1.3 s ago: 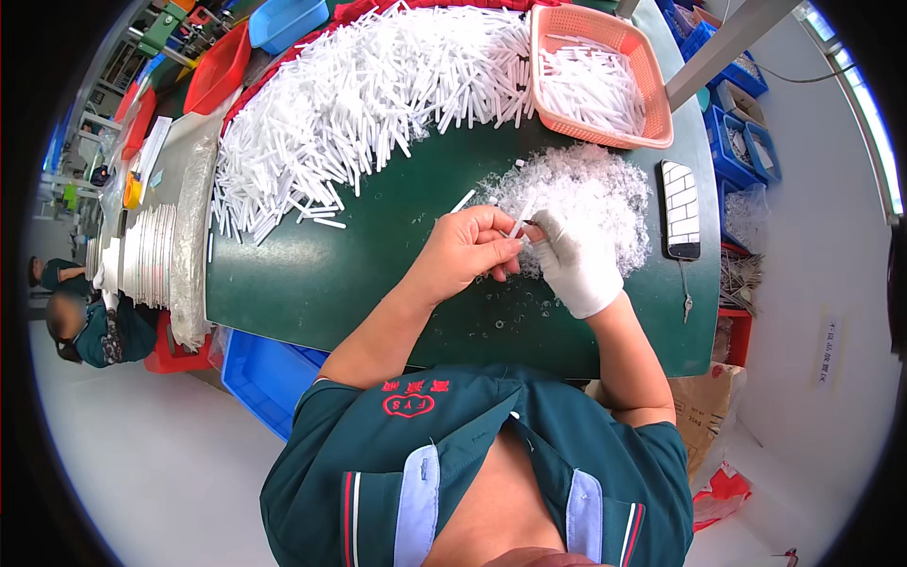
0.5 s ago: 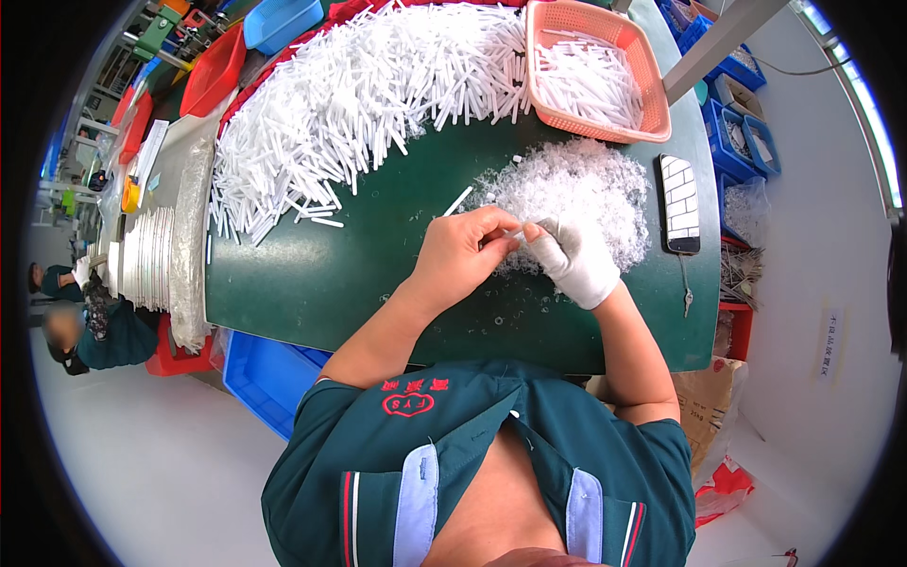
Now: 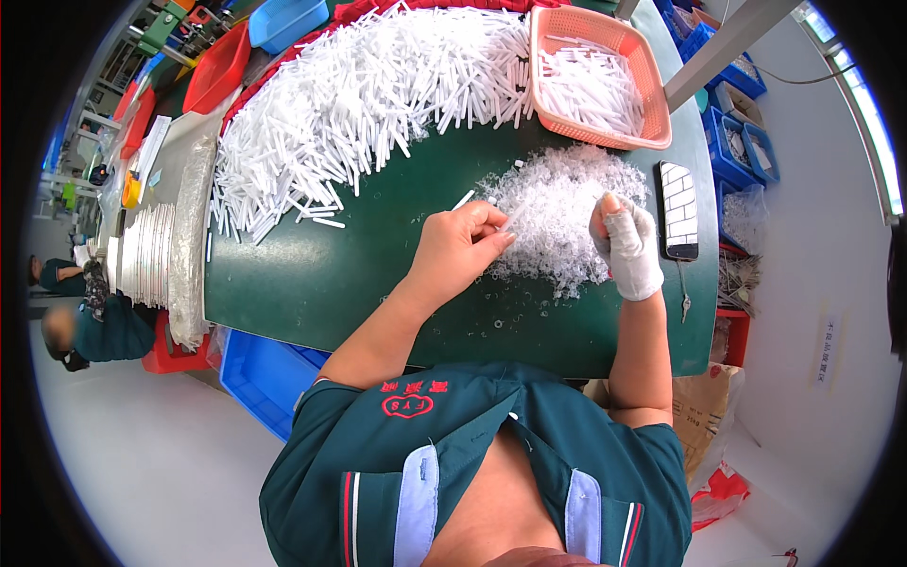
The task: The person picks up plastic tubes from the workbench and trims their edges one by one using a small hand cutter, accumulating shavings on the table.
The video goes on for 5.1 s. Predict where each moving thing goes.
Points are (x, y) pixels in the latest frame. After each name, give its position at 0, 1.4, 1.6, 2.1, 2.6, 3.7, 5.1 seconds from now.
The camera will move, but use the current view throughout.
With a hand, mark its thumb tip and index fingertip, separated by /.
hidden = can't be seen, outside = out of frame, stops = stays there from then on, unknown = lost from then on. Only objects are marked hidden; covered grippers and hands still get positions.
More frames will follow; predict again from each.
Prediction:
white plastic tube: (506, 225) (517, 237) (516, 227) (519, 216) (517, 239) (527, 231) (520, 236)
left hand: (506, 236)/(502, 227) (517, 249)/(526, 240) (515, 243)/(519, 236) (513, 239)/(518, 234) (518, 250)/(530, 243) (520, 251)/(526, 255) (520, 249)/(524, 245)
right hand: (608, 192)/(604, 233) (526, 239)/(532, 245) (538, 229)/(529, 243) (552, 219)/(561, 220) (527, 238)/(534, 244) (543, 224)/(544, 225) (531, 228)/(549, 224)

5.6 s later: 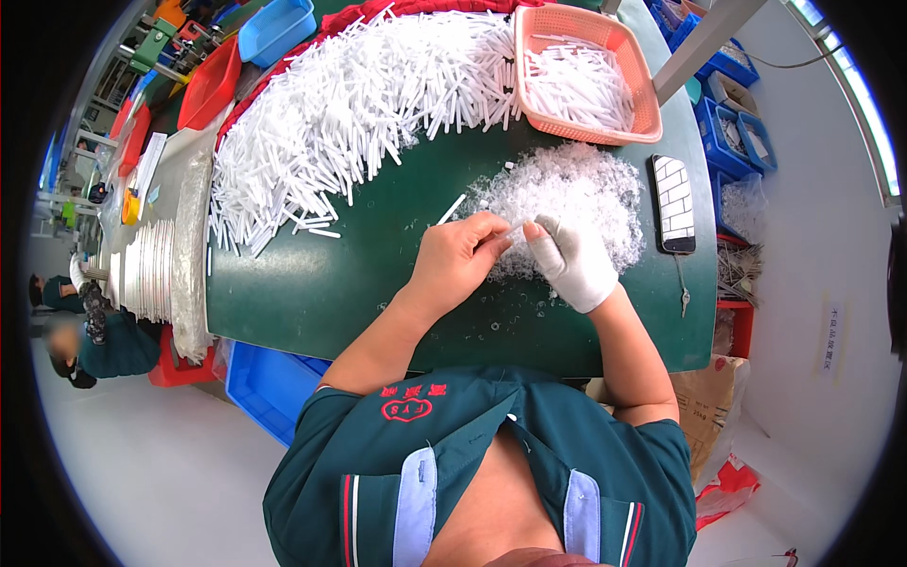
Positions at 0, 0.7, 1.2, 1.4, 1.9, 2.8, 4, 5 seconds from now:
small red-handled cutter: hidden (547, 228) (565, 264) (570, 267) (570, 257) (587, 196) (546, 220) (563, 267)
white plastic tube: (510, 230) (510, 223) (506, 206) (497, 207) (483, 224) (545, 123) hidden hidden
white plastic tube: (452, 210) (452, 210) (452, 210) (452, 210) (452, 210) (452, 210) (505, 207) (516, 194)
left hand: (505, 243)/(504, 236) (505, 237)/(506, 242) (495, 215)/(513, 232) (483, 214)/(502, 236) (468, 231)/(484, 254) (439, 193)/(443, 196) (491, 233)/(498, 218) (505, 215)/(509, 201)
right hand: (524, 230)/(537, 246) (530, 232)/(531, 230) (566, 195)/(562, 201) (561, 189)/(557, 194) (537, 182)/(528, 178) (571, 110)/(574, 117) (518, 228)/(521, 219) (543, 193)/(541, 199)

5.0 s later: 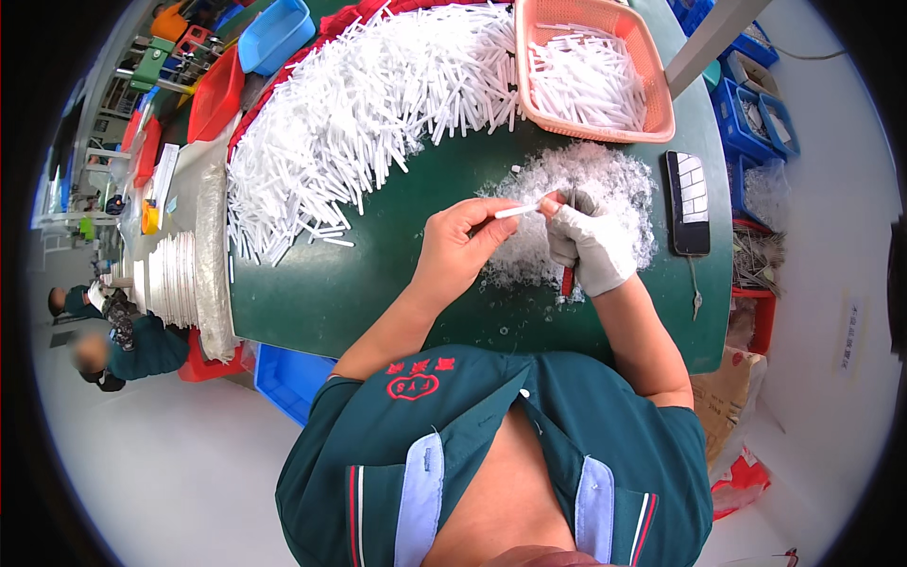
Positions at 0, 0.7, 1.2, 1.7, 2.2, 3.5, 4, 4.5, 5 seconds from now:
small red-handled cutter: (568, 276) (541, 229) (536, 230) (533, 230) (555, 222) (553, 221) (532, 234) (526, 232) (533, 236)
white plastic tube: (516, 211) (518, 225) (521, 226) (524, 229) (506, 218) (474, 204) (509, 232) stops
left hand: (510, 225)/(515, 209) (506, 232)/(511, 218) (498, 233)/(512, 221) (505, 237)/(520, 229) (504, 234)/(500, 228) (475, 221)/(475, 201) (503, 243)/(505, 228) stops
right hand: (547, 203)/(547, 207) (515, 238)/(538, 233) (517, 235)/(536, 233) (521, 236)/(536, 234) (529, 238)/(533, 233) (531, 230)/(544, 218) (510, 242)/(529, 234) (512, 238)/(528, 233) (515, 243)/(533, 243)

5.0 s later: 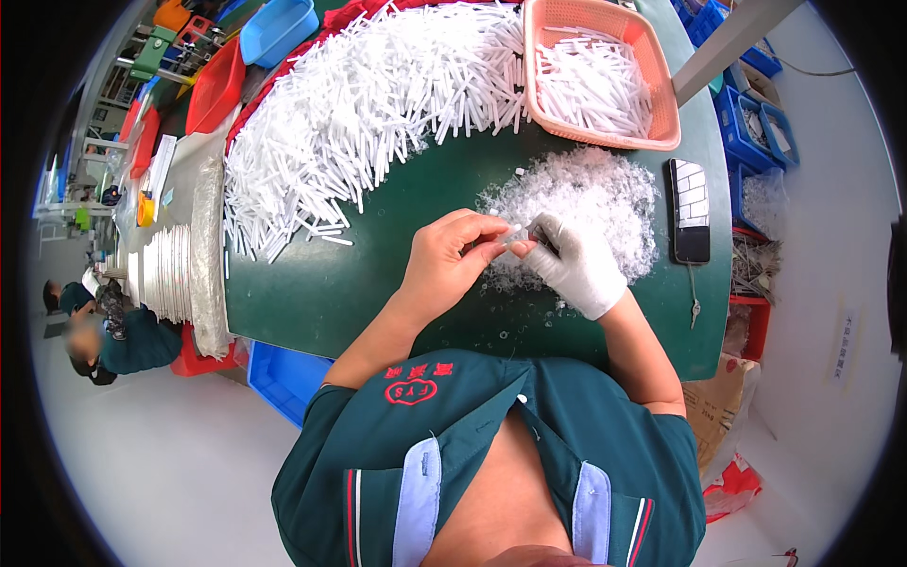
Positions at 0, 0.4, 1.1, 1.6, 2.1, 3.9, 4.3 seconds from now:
small red-handled cutter: (536, 238) (533, 237) (587, 272) (581, 275) (602, 236) (584, 281) hidden
white plastic tube: (509, 232) (515, 235) (530, 221) (525, 221) (569, 137) hidden hidden
left hand: (500, 246)/(504, 229) (504, 248)/(510, 231) (496, 248)/(494, 227) (502, 243)/(501, 226) (443, 186)/(439, 174) (408, 188)/(407, 181) (551, 324)/(563, 316)
right hand: (518, 245)/(535, 245) (517, 241)/(533, 241) (559, 203)/(558, 210) (555, 202)/(552, 210) (587, 147)/(581, 155) (553, 213)/(548, 220) (520, 243)/(512, 246)

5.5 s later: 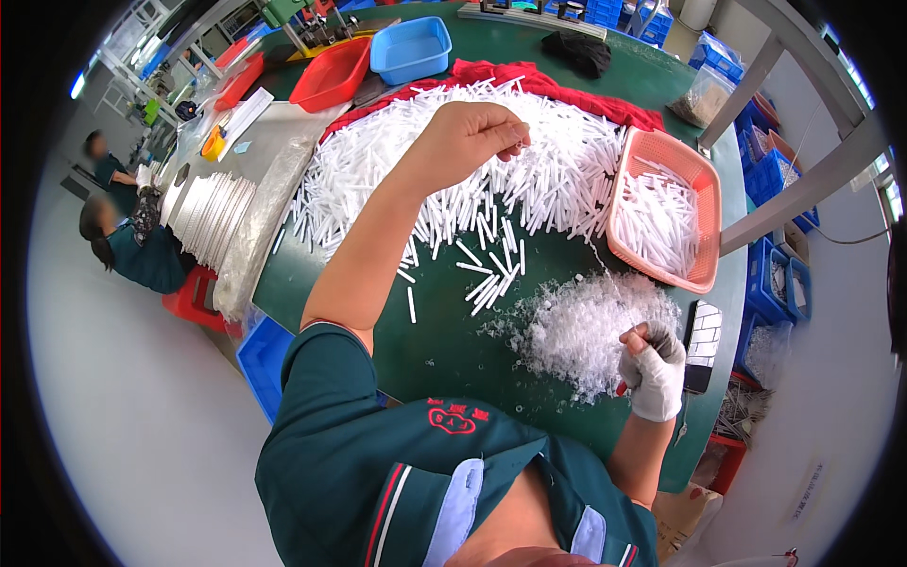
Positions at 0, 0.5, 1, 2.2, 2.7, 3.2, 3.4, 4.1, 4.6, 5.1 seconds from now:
small red-handled cutter: (624, 384) (654, 342) (640, 353) (601, 339) (598, 381) (603, 334) (593, 337) (587, 337) stops
white plastic tube: hidden hidden hidden (561, 319) (564, 328) (568, 334) (569, 336) (569, 334) (571, 322) (564, 315)
white plastic tube: hidden hidden hidden hidden hidden (577, 319) (578, 323) (565, 323) (556, 323) (553, 325)
left hand: (520, 132)/(522, 141) (580, 321)/(601, 303) (496, 244)/(497, 238) (560, 324)/(569, 306) (560, 330)/(578, 303) (566, 334)/(579, 310) (568, 334)/(579, 314) (557, 339)/(578, 318) (555, 337)/(581, 303) (551, 336)/(577, 292)
right hand: (630, 339)/(628, 341) (639, 330)/(646, 322) (624, 342)/(635, 332) (584, 340)/(588, 339) (586, 338)/(586, 331) (590, 334)/(600, 319) (573, 342)/(595, 319) (577, 343)/(577, 351) (569, 338)/(584, 334) (569, 346)/(572, 351)

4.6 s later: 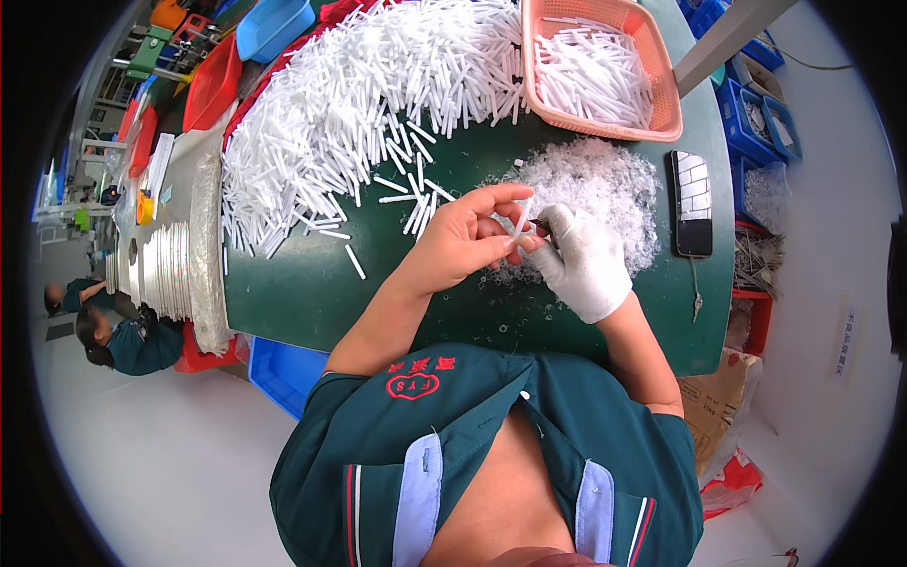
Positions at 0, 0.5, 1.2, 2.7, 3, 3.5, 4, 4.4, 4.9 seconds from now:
small red-handled cutter: (544, 231) (546, 235) (549, 241) (558, 243) (585, 283) (622, 230) (590, 278) (565, 230) (543, 235)
white plastic tube: (523, 218) (511, 213) (497, 206) (511, 212) (514, 222) hidden hidden hidden hidden
white plastic tube: hidden hidden hidden hidden hidden (423, 165) (438, 169) (505, 214) (524, 230)
left hand: (509, 242)/(528, 194) (504, 242)/(519, 183) (489, 206)/(480, 187) (497, 217)/(484, 208) (502, 223)/(493, 216) (421, 176)/(414, 162) (428, 184)/(426, 164) (504, 233)/(508, 204) (512, 241)/(522, 226)
right hand: (527, 238)/(544, 227) (529, 247)/(538, 250) (519, 244)/(536, 247) (529, 254)/(546, 253) (534, 232)/(541, 236) (618, 137)/(605, 144) (554, 210)/(553, 213) (536, 233)/(548, 232) (520, 241)/(544, 237)

